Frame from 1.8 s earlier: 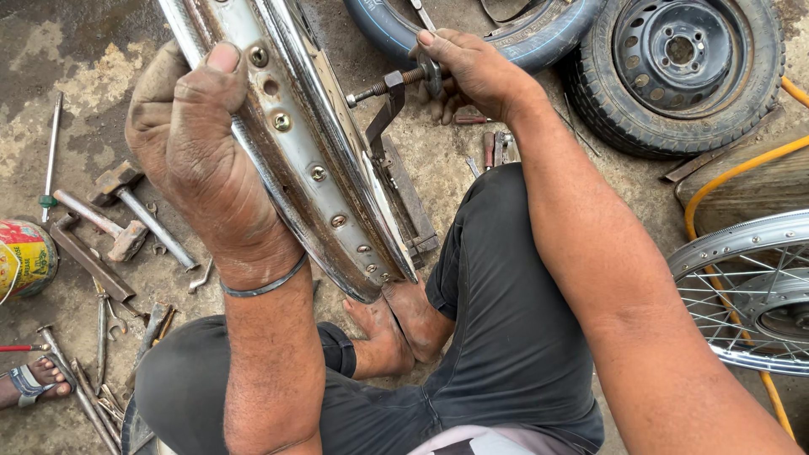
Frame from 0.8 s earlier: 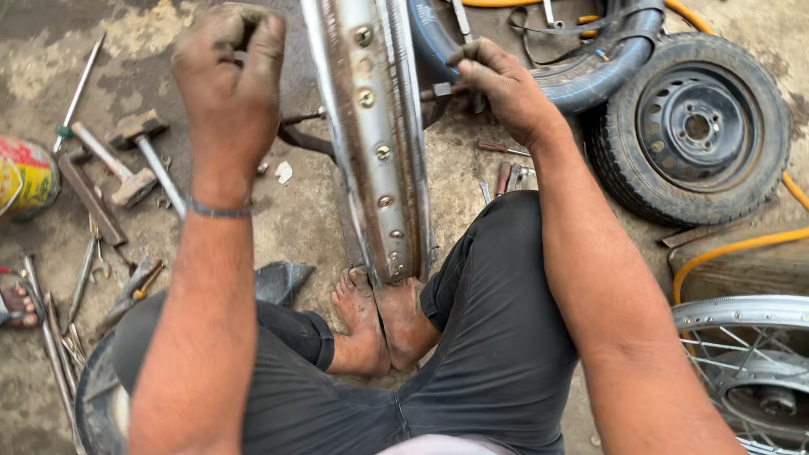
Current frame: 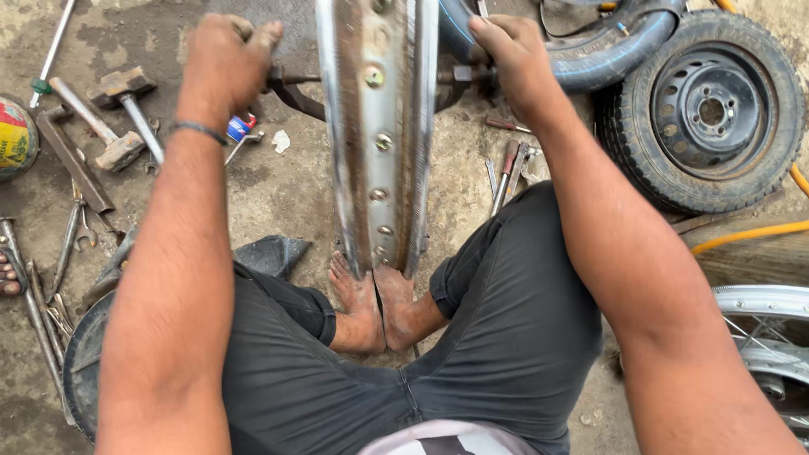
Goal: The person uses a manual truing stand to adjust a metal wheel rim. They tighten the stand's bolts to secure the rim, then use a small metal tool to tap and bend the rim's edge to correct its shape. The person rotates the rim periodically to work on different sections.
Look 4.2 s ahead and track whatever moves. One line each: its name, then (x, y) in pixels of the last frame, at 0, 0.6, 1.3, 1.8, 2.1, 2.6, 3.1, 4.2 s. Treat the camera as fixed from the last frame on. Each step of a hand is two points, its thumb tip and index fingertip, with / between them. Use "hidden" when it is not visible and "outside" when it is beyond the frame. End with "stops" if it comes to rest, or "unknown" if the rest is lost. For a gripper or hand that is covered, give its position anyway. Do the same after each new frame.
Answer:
truing stand bolt with hex knob: (278, 78) (292, 80) (298, 77) (293, 81) (291, 77) (300, 71) (297, 79) (290, 77)
truing stand bolt with hex knob: (473, 75) hidden hidden (498, 73) (498, 73) hidden hidden hidden
left hand: (272, 44)/(261, 79) (292, 44)/(268, 71) (279, 39)/(266, 56) (267, 43)/(263, 69) (267, 33)/(260, 61) (288, 34)/(264, 64) (268, 29)/(261, 51) (263, 28)/(260, 65)
right hand: (471, 23)/(469, 55) (483, 52)/(473, 65) (479, 44)/(470, 60) (455, 60)/(478, 53) (466, 60)/(483, 50) (477, 44)/(470, 58) (478, 54)/(483, 58) (498, 42)/(503, 76)

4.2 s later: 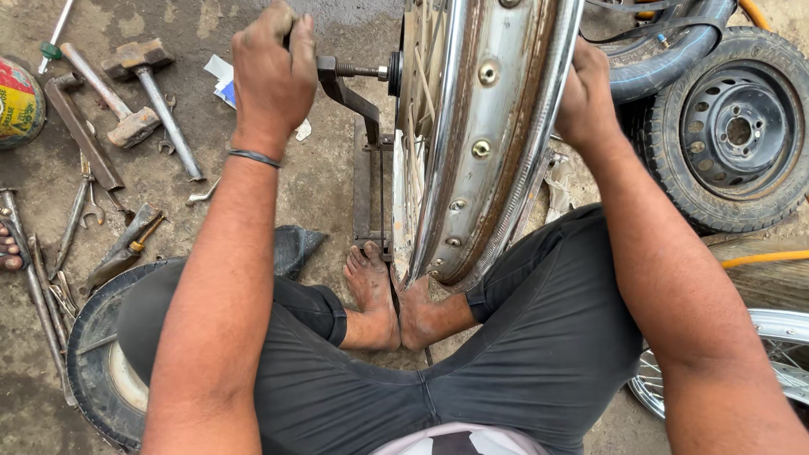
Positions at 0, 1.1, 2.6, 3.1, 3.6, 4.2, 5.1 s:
left hand: (307, 15)/(300, 53) (328, 34)/(304, 58) (307, 33)/(301, 51) (311, 32)/(306, 49) (306, 31)/(303, 49) (311, 32)/(303, 49) (316, 27)/(308, 48)
right hand: (546, 50)/(545, 85) (539, 67)/(534, 84) (540, 54)/(527, 71) (537, 64)/(546, 83) (538, 66)/(532, 76) (549, 47)/(542, 59) (536, 53)/(531, 81)

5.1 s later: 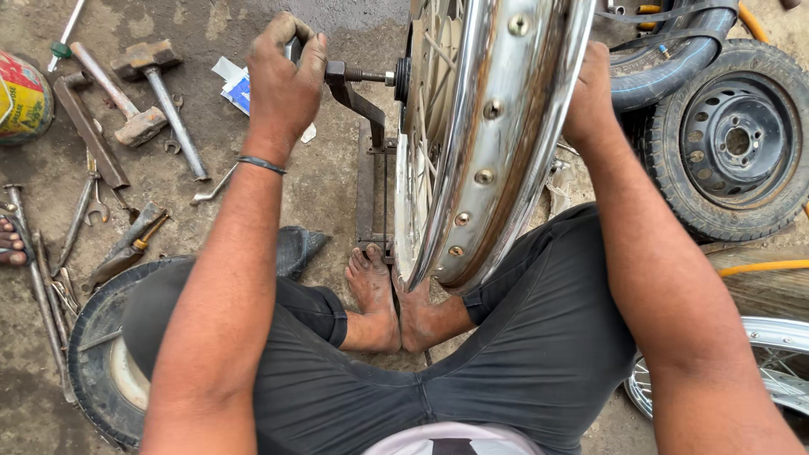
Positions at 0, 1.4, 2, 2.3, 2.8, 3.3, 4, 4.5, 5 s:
truing stand bolt with hex knob: (336, 72) (341, 83) (339, 89) (339, 69) (344, 65) (348, 66) (340, 64) stops
truing stand bolt with hex knob: hidden (559, 101) (533, 103) (534, 83) (547, 86) (556, 95) (567, 78) stops
left hand: (324, 24)/(316, 45) (329, 33)/(307, 63) (328, 37)/(305, 68) (310, 29)/(298, 49) (322, 19)/(306, 50) (320, 6)/(309, 37) (318, 15)/(292, 48) (323, 7)/(300, 40) (322, 10)/(299, 39)
right hand: (544, 52)/(538, 79) (520, 80)/(532, 80) (537, 60)/(541, 90) (528, 53)/(541, 68) (542, 58)/(541, 77) (548, 45)/(532, 54) (529, 66)/(544, 51) (552, 50)/(543, 60) (546, 63)/(540, 57)

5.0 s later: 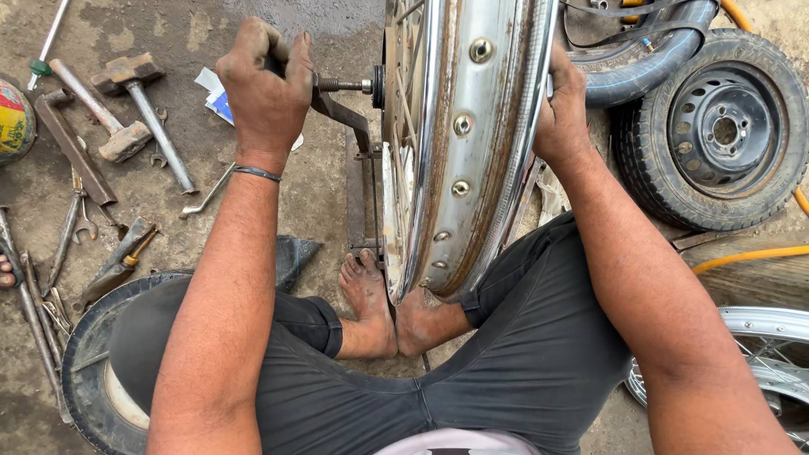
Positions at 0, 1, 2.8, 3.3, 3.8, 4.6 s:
chrome spoked wheel rim with rusty channel: (460, 145) (460, 145) hidden (403, 132) (403, 132) (457, 137)
truing stand bolt with hex knob: (322, 83) (265, 100) (267, 72) (263, 37) hidden hidden
truing stand bolt with hex knob: (550, 86) (506, 101) hidden (507, 82) stops
left hand: (304, 34)/(283, 63) (339, 110)/(343, 97) (344, 81)/(351, 63) (341, 59)/(336, 47) (454, 173)/(390, 77) (491, 78)/outside
right hand: (524, 74)/(518, 68) (440, 124)/(443, 99) unknown

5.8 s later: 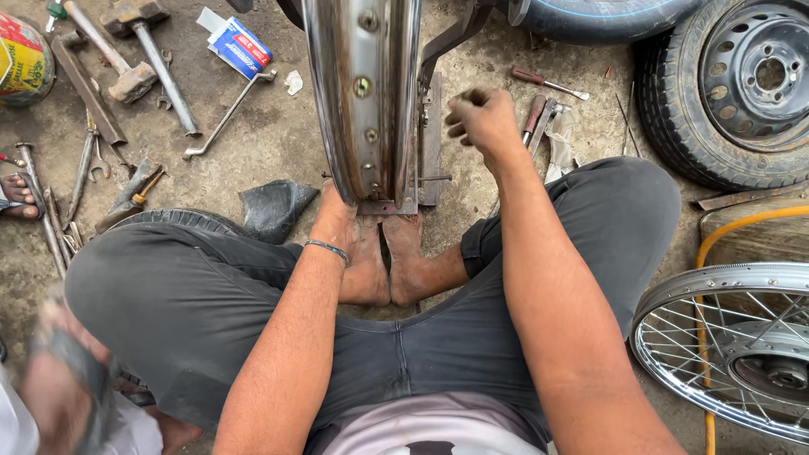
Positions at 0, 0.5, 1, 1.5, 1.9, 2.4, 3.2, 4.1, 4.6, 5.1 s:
chrome spoked wheel rim with rusty channel: (364, 95) (364, 95) (364, 95) (364, 95) (364, 95) (364, 95) (364, 95) (364, 95) (364, 95) (396, 79)
left hand: (366, 169)/(378, 176) (348, 157)/(363, 153) (352, 158)/(367, 152) (352, 156)/(367, 151) (352, 156)/(366, 151) (346, 158)/(362, 149) (348, 159)/(364, 151) (348, 161)/(362, 153) (375, 224)/(376, 202) outside
right hand: (446, 113)/(446, 117) (431, 124)/(428, 109) (427, 116)/(426, 114) (430, 106)/(428, 125) (431, 102)/(431, 129) (427, 93)/(429, 109) (430, 108)/(425, 130) (430, 108)/(428, 122) (447, 195)/(445, 168) (435, 196)/(436, 182)

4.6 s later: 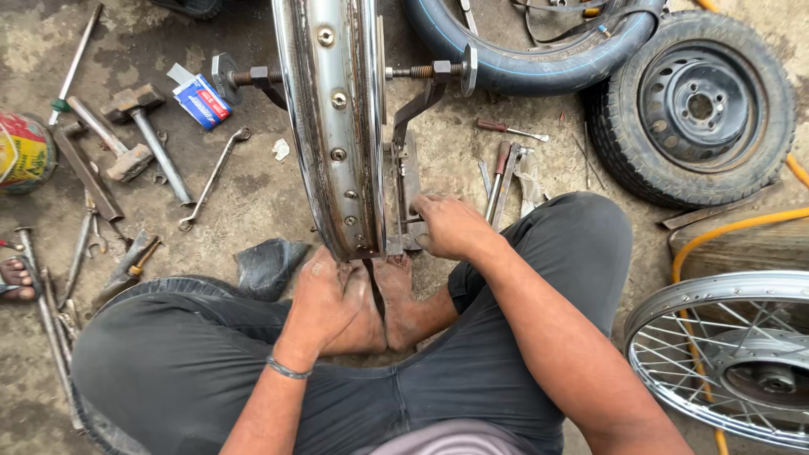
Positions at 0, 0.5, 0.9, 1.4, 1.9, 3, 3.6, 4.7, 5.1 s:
chrome spoked wheel rim with rusty channel: (336, 126) (357, 133) (353, 84) stops
left hand: (353, 260)/(353, 240) (317, 71)/(317, 26) (328, 241)/(333, 206) (321, 228)/(318, 217) (323, 230)/(315, 218) (328, 223)/(321, 209) (325, 221)/(322, 207) (336, 230)/(338, 227) (336, 222)/(341, 220)
right hand: (420, 228)/(416, 204) (410, 230)/(410, 217) (408, 225)/(408, 215) (419, 237)/(423, 221) (429, 226)/(418, 213) (419, 220)/(413, 209) (420, 220)/(419, 201) (421, 226)/(417, 212) (427, 219)/(426, 209)

